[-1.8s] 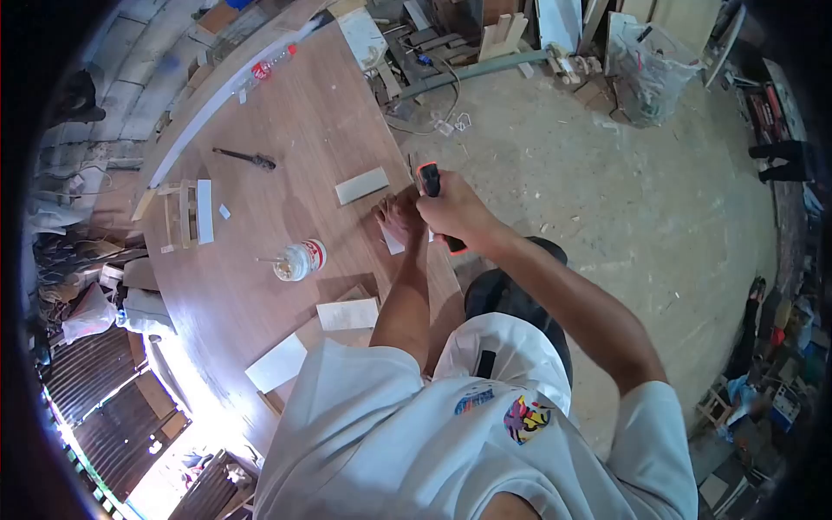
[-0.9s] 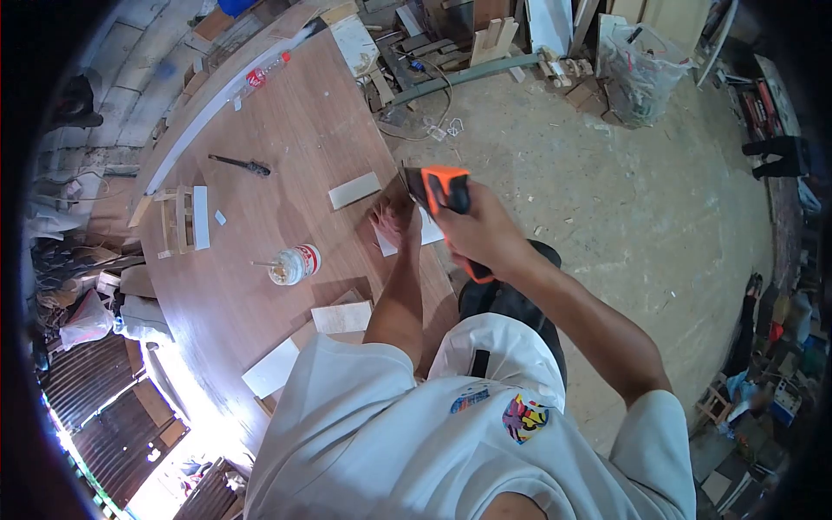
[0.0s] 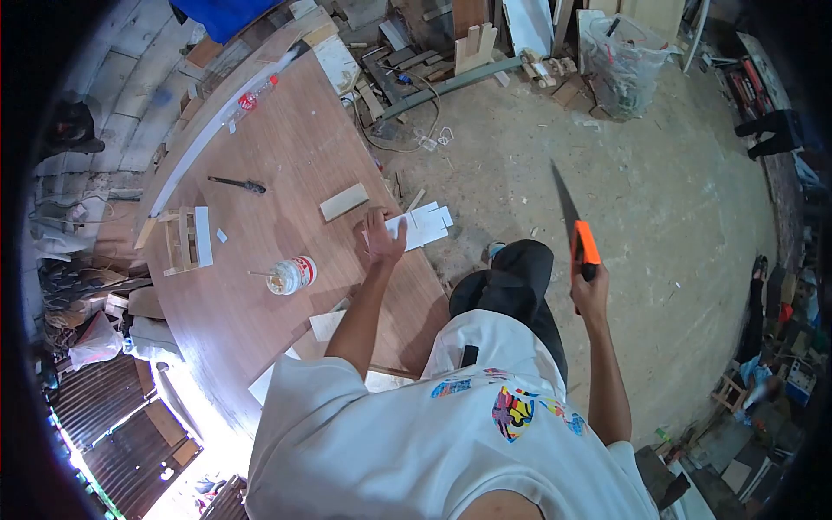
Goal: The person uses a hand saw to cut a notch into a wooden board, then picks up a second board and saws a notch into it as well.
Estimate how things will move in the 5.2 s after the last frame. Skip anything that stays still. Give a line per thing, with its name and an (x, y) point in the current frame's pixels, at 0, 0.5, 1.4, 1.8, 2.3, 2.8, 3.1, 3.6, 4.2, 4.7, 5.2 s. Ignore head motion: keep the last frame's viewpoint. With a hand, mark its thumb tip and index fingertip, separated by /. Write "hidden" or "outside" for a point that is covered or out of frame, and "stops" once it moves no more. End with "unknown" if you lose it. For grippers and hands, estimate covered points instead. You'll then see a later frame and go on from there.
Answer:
hand saw with orange and black handle: (581, 234) (605, 224) (578, 206) (551, 202) (550, 202) (529, 172) (523, 142) (559, 160) (587, 161) (587, 150) (588, 147)
notched wooden board with one white face: (416, 227) (411, 225) (409, 219) (412, 233) (407, 236) (445, 213) (475, 217) (485, 248) (508, 246) (494, 226) (499, 223)
left hand: (400, 217)/(389, 212) (407, 251)/(382, 220) (407, 247)/(380, 224) (403, 223)/(412, 231) (382, 237)/(406, 232) (399, 230)/(470, 220) (433, 239)/(500, 215) (491, 266)/(507, 196) (506, 308)/(527, 187) (534, 240)/(524, 201) (478, 230)/(512, 187)
right hand: (576, 265)/(578, 260) (607, 243)/(610, 246) (585, 223)/(584, 221) (554, 211)/(558, 212) (553, 206)/(556, 210) (536, 193)/(544, 196) (536, 179)/(530, 173) (564, 212)/(562, 196) (590, 215)/(590, 201) (581, 201)/(584, 192) (586, 208)/(595, 196)

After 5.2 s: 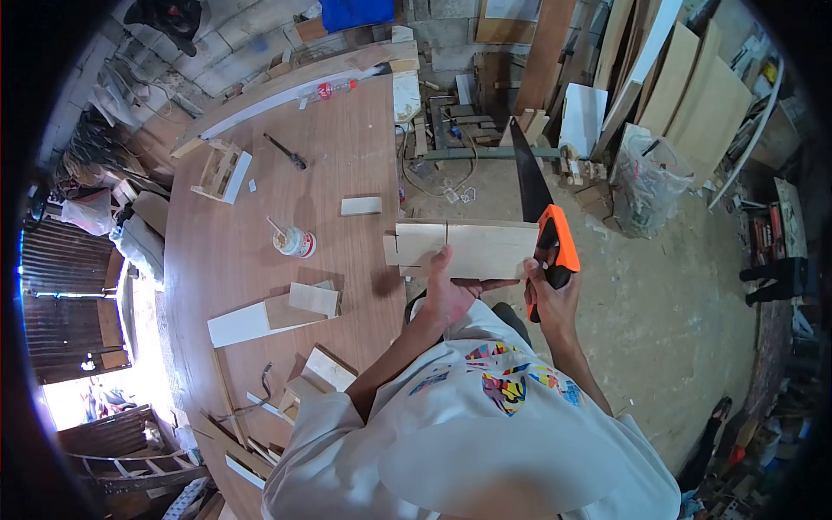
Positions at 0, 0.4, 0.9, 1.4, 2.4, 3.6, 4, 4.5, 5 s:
hand saw with orange and black handle: (547, 218) (549, 219) (544, 231) (512, 246) (541, 292) (531, 229) stops
notched wooden board with one white face: (462, 250) (463, 252) (470, 250) (469, 226) (482, 247) (476, 258) stops
left hand: (443, 244)/(484, 232) (447, 250)/(482, 234) (490, 282)/(482, 222) (496, 286)/(483, 220) (462, 279)/(464, 221) (455, 288)/(462, 232) (456, 291)/(463, 235) (455, 292)/(462, 235) (462, 296)/(463, 238)
right hand: (529, 261)/(543, 258) (531, 263)/(547, 263) (532, 255)/(540, 257) (507, 266)/(516, 268) (533, 308)/(538, 307) (536, 260)/(529, 271) stops

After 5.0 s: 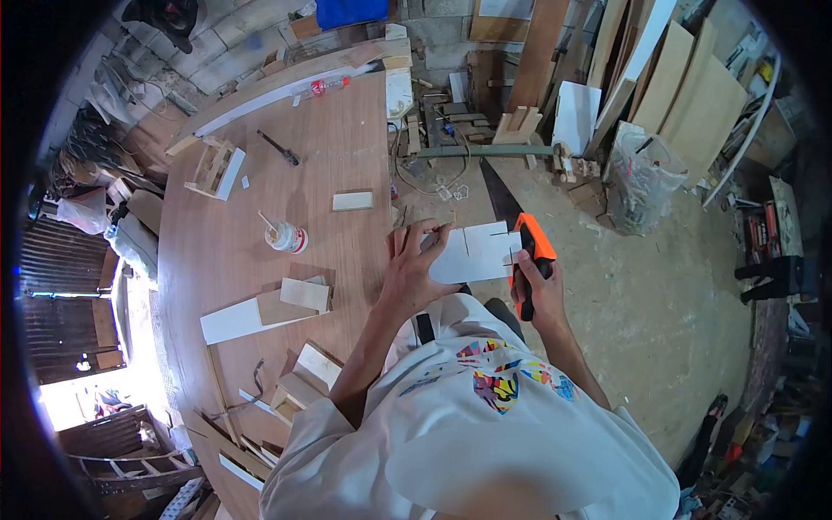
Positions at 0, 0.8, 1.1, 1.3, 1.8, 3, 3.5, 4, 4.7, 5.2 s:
hand saw with orange and black handle: (524, 224) (516, 218) (519, 210) (522, 207) (514, 226) (420, 271) (410, 282) (409, 248) (399, 231) (400, 203)
notched wooden board with one white face: (468, 253) (417, 250) (426, 258) (427, 255) (422, 236) (407, 258) (409, 259) (407, 259) (400, 264) (403, 269)
left hand: (452, 288)/(452, 229) (414, 287)/(432, 218) (433, 305)/(437, 219) (436, 304)/(437, 218) (419, 268)/(406, 221) (391, 244)/(387, 241) (392, 243)/(387, 243) (389, 239)/(385, 243) (388, 241)/(385, 242) (396, 244)/(389, 236)
right hand: (522, 252)/(522, 263) (521, 253)/(507, 251) (524, 250)/(515, 250) (525, 246)/(520, 251) (513, 252)/(515, 257) (418, 327)/(421, 316) (400, 340)/(406, 323) (401, 292)/(412, 278) (392, 259)/(396, 249) (393, 215)/(394, 214)

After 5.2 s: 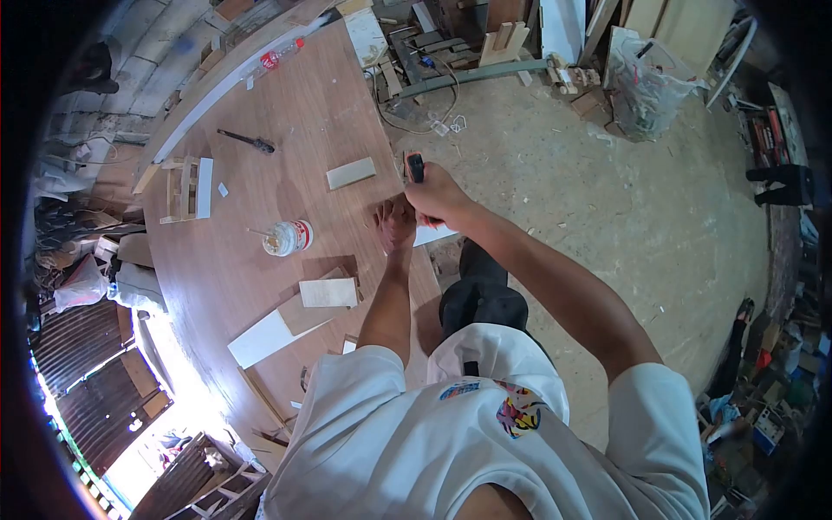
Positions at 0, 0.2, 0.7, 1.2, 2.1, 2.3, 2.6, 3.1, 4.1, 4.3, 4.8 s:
hand saw with orange and black handle: (415, 170) (409, 164) (406, 169) (428, 187) (424, 197) (418, 190) (429, 214) (430, 244) (448, 170) (445, 172) (439, 183)
right hand: (410, 188)/(411, 186) (412, 192)/(411, 192) (407, 190)/(407, 186) (418, 207)/(421, 200) (405, 178)/(408, 182) (416, 209)/(415, 201) (430, 255)/(432, 249) (428, 285)/(432, 281) (438, 198)/(448, 185) (432, 202)/(443, 188) (421, 212)/(433, 196)

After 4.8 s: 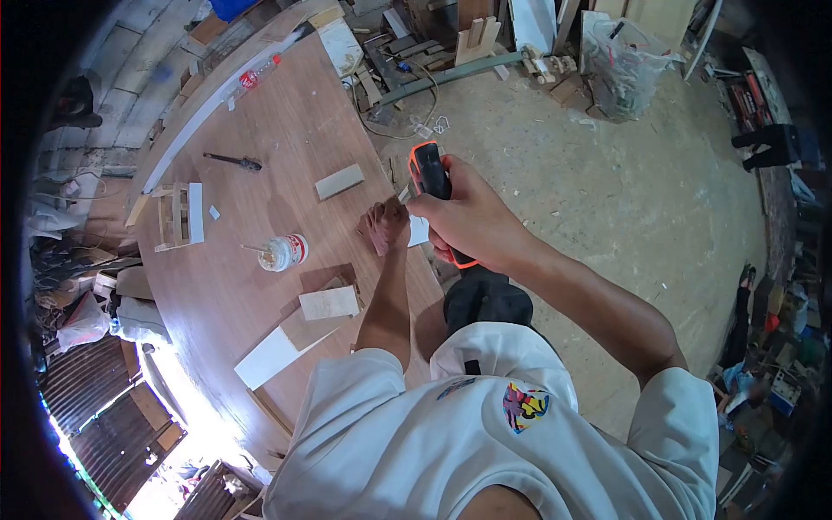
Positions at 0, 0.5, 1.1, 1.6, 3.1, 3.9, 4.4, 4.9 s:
hand saw with orange and black handle: (426, 173) (419, 178) (402, 166) (383, 142) (410, 167) (402, 179) (403, 179) (411, 177)
right hand: (412, 203)/(422, 186) (394, 205)/(408, 197) (382, 197)/(395, 191) (370, 171)/(375, 168) (402, 193)/(407, 190) (397, 195)/(398, 191) (399, 194)/(399, 194) (405, 191)/(408, 193)

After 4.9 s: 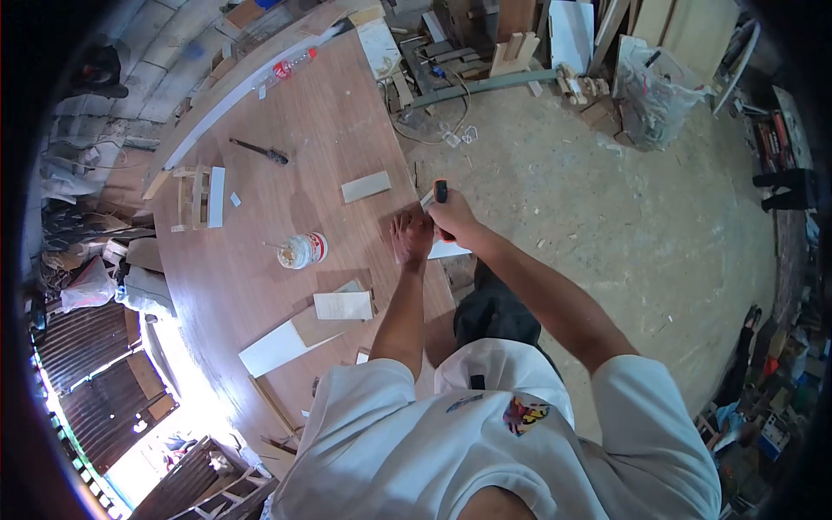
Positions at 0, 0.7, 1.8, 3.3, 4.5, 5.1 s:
hand saw with orange and black handle: (439, 194) (427, 183) (438, 257) (457, 234) (413, 174) (422, 193)
notched wooden board with one white face: (443, 248) (441, 243) (453, 232) (434, 239) (425, 251) (423, 251)
right hand: (432, 207)/(435, 209) (409, 188)/(424, 201) (436, 300)/(442, 295) (466, 278)/(468, 258) (402, 204)/(405, 196) (412, 216)/(414, 207)

